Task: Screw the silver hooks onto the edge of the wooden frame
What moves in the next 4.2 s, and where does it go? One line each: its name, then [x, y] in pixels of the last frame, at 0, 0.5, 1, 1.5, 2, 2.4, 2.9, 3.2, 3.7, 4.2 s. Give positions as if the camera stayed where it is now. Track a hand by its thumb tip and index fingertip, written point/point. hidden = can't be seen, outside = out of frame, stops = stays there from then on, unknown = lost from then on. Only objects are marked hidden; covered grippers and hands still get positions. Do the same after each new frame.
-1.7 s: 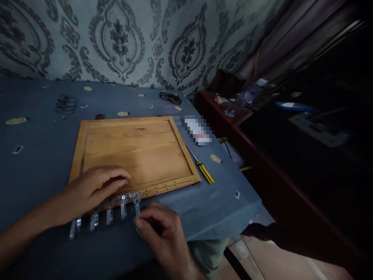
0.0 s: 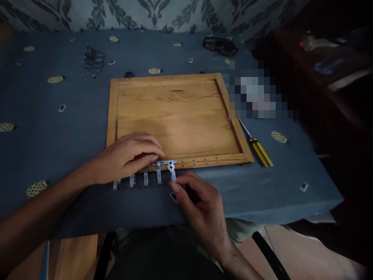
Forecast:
left hand: [159, 153]/[166, 161] [158, 154]/[167, 161] [158, 155]/[165, 161] [159, 156]/[162, 163] [163, 163]/[166, 168] [163, 163]/[164, 168] [164, 163]/[165, 169] [164, 164]/[170, 166] [165, 170]/[165, 168] [168, 173]/[166, 167]
right hand: [170, 180]/[168, 190] [171, 179]/[170, 189] [171, 180]/[170, 189] [171, 179]/[170, 190] [172, 180]/[171, 192] [172, 179]/[172, 192] [173, 180]/[172, 193] [171, 179]/[172, 194] [172, 179]/[171, 192] [180, 179]/[174, 178]

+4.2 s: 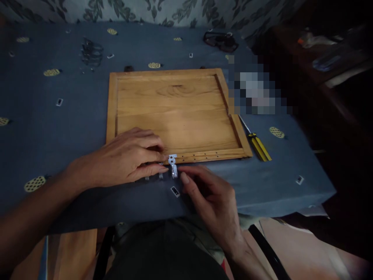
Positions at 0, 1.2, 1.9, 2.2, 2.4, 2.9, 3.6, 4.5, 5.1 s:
left hand: [169, 166]/[167, 162] [173, 183]/[167, 160] [176, 176]/[164, 161] [176, 177]/[165, 162] [177, 177]/[165, 163] [178, 177]/[165, 163] [189, 182]/[165, 165] [192, 182]/[171, 160] [179, 178]/[168, 165]
right hand: [181, 173]/[175, 172] [184, 170]/[173, 162] [185, 170]/[173, 162] [186, 170]/[174, 164] [188, 169]/[173, 163] [194, 164]/[178, 157] [107, 96]/[108, 84] [89, 83]/[92, 72] [147, 94]/[149, 104]

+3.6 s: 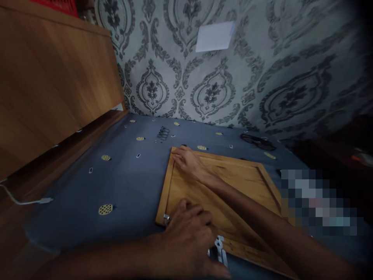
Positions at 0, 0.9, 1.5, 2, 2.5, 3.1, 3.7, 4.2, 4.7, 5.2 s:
silver metal hook: [220, 249] [220, 251] [220, 253] [221, 254] [224, 259] [224, 259] [224, 259] [224, 261] stops
small screw: hidden hidden [206, 178] [224, 246] [221, 244] [221, 245] [221, 244] hidden hidden hidden
left hand: outside/[206, 245] outside/[212, 242] [225, 276]/[210, 248] [226, 272]/[210, 247] [225, 273]/[210, 247] [225, 267]/[207, 248] [225, 267]/[208, 248] [226, 271]/[208, 247] stops
right hand: [168, 160]/[170, 152] [156, 146]/[160, 141] [205, 175]/[203, 180] [225, 249]/[224, 252] [221, 246]/[221, 251] [215, 240]/[222, 251] [223, 249]/[213, 245] [223, 254]/[209, 248] [224, 251]/[213, 247] [224, 252]/[213, 245]

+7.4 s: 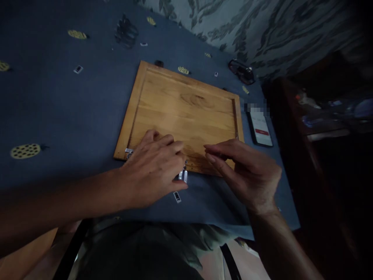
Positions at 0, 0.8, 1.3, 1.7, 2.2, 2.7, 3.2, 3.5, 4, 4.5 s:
small screw: hidden [113, 57] [142, 59] [201, 147] [192, 161] [188, 163] stops
left hand: [185, 184]/[173, 172] [199, 193]/[178, 167] [186, 186]/[177, 171] [183, 185]/[173, 170] [184, 184]/[174, 171] [184, 182]/[174, 171] [184, 181]/[172, 172] [183, 180]/[172, 172] [183, 177]/[172, 171] [183, 183]/[174, 171]
right hand: [205, 156]/[201, 152] [104, 52]/[113, 48] [135, 52]/[139, 58] [198, 147]/[198, 147] [189, 164]/[191, 162] [187, 163]/[187, 165] [186, 165]/[186, 169] [182, 166]/[183, 166] [181, 166]/[184, 163] [186, 166]/[186, 162]

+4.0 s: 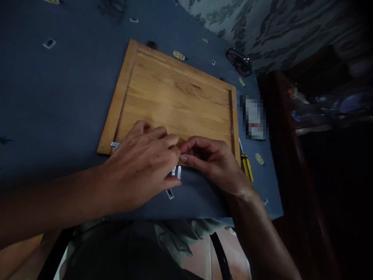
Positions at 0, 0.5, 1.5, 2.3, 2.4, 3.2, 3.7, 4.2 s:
silver metal hook: [178, 170] [178, 169] [176, 168] [171, 165] [174, 165] [172, 164] stops
left hand: [176, 171]/[164, 166] [176, 177]/[165, 165] [175, 178]/[167, 163] [168, 171]/[167, 160] [172, 174]/[166, 162] [168, 172]/[166, 160] [165, 168]/[166, 160] [171, 167]/[165, 159]
right hand: [173, 160]/[177, 157] [178, 159]/[179, 155] [181, 153]/[178, 156] [189, 157]/[185, 157] [190, 156]/[187, 158] [185, 201]/[178, 197] [189, 198]/[180, 196] [172, 189]/[175, 177]

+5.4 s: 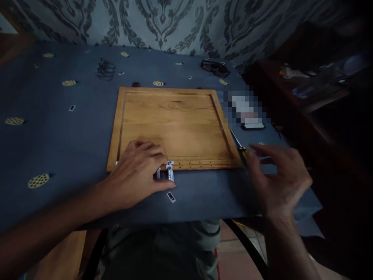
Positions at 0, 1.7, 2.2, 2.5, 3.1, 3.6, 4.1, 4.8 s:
yellow and black screwdriver: [244, 152] [204, 146] [199, 147] [201, 140] [196, 146] stops
left hand: [173, 183]/[164, 170] [172, 183]/[165, 171] [170, 179]/[167, 169] [169, 178]/[166, 169] [172, 182]/[163, 169] [172, 185]/[163, 168] [162, 162]/[159, 154] [169, 188]/[163, 168]
right hand: [248, 151]/[247, 147] [205, 151]/[203, 137] [195, 149]/[192, 139] [200, 142]/[194, 135] [200, 146]/[193, 138] [200, 148]/[192, 135] [199, 149]/[191, 135] [198, 148]/[192, 139]

